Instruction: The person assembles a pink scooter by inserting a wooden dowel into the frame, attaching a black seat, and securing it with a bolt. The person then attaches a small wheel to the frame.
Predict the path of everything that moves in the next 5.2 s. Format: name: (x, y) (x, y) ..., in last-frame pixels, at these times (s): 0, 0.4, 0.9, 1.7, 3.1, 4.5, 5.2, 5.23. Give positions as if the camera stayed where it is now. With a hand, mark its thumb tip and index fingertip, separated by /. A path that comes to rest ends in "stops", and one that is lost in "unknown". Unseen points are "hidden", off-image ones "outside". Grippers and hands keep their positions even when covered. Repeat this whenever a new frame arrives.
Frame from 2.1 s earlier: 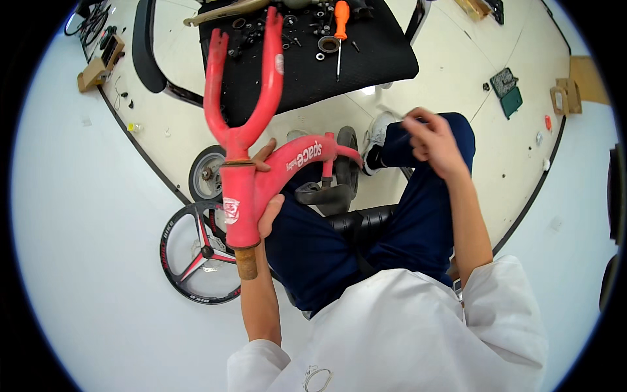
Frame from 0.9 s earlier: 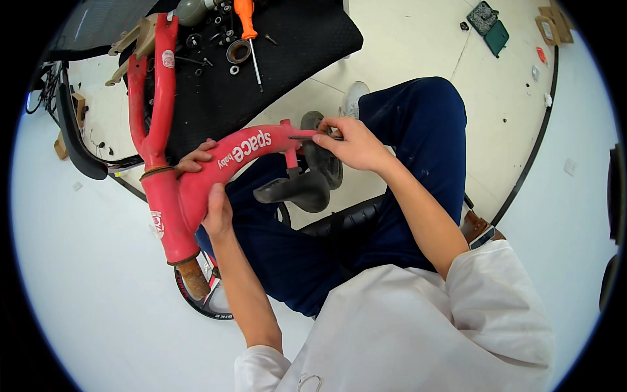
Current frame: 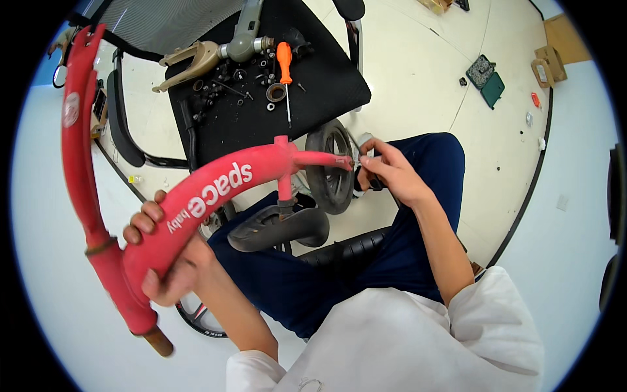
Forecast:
pink balance bike frame with black seat and rear wheel: (211, 190) (185, 192) (166, 158) (200, 99) (199, 95) stops
black hex key: (355, 147) (304, 157) (286, 158) (279, 146) (262, 138) (266, 179) (265, 173) (265, 173)
left hand: (154, 273)/(135, 235) (134, 248)/(127, 218) (113, 200)/(115, 166) (132, 102)/(149, 80) (270, 179)/(258, 168) (260, 196)/(223, 181) (267, 197)/(235, 180) (267, 197)/(236, 180)
right hand: (362, 158)/(361, 159) (302, 160)/(303, 157) (281, 161)/(290, 162) (273, 148)/(270, 141) (256, 140)/(259, 138) (272, 187)/(276, 181) (272, 179)/(276, 176) (271, 179)/(275, 177)

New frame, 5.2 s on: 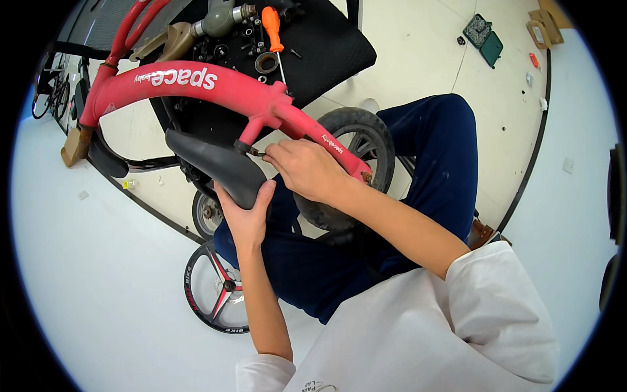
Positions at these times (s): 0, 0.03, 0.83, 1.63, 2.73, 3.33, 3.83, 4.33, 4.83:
right hand: (271, 161)/(275, 157) (271, 161)/(275, 158) (276, 162)/(277, 157) (290, 157)/(288, 154) (267, 152)/(272, 151) (273, 146)/(276, 142) (275, 150)/(280, 140) (289, 158)/(282, 153) (274, 169)/(274, 160)

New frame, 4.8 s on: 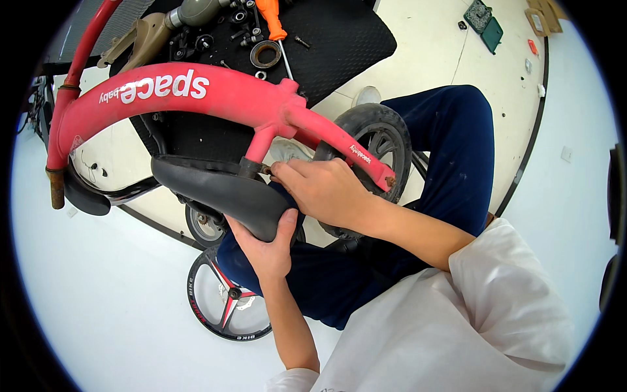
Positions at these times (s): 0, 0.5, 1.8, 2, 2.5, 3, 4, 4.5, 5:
pink balance bike frame with black seat and rear wheel: (157, 89) (156, 88) (158, 88) (159, 88) (158, 88) (156, 87) (156, 83) (156, 77) (190, 79)
left hand: (292, 212)/(243, 190) (291, 212)/(242, 190) (291, 205)/(246, 187) (292, 207)/(246, 186) (293, 207)/(247, 186) (292, 209)/(250, 185) (333, 201)/(315, 186) (323, 215)/(300, 199) (316, 223)/(252, 206)
right hand: (283, 185)/(283, 174) (288, 183)/(281, 173) (292, 176)/(289, 167) (295, 174)/(289, 167) (271, 178)/(294, 173) (275, 177)/(293, 172) (388, 152)/(389, 157) (408, 131)/(404, 134) (307, 41)/(315, 31)

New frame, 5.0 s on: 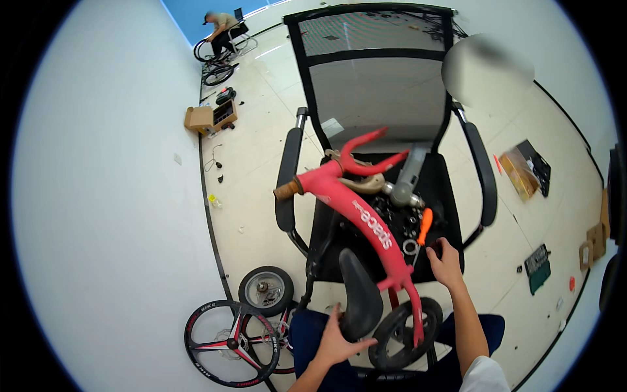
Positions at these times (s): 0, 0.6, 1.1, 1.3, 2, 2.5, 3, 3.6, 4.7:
pink balance bike frame with black seat and rear wheel: (372, 224) (379, 242) (387, 249) (387, 247) (383, 254) (396, 189) outside hidden outside
left hand: (371, 337)/(338, 307) (383, 339)/(354, 315) (378, 318)/(351, 308) (387, 302)/(365, 289) (390, 303)/(362, 297) (417, 258)/(359, 234) (542, 63)/(502, 48) unknown
right hand: (430, 250)/(435, 246) (424, 280)/(429, 271) (415, 306)/(426, 305) (413, 312)/(425, 310) (415, 318)/(420, 321) (424, 283)/(425, 286) (579, 131)/(576, 145) unknown

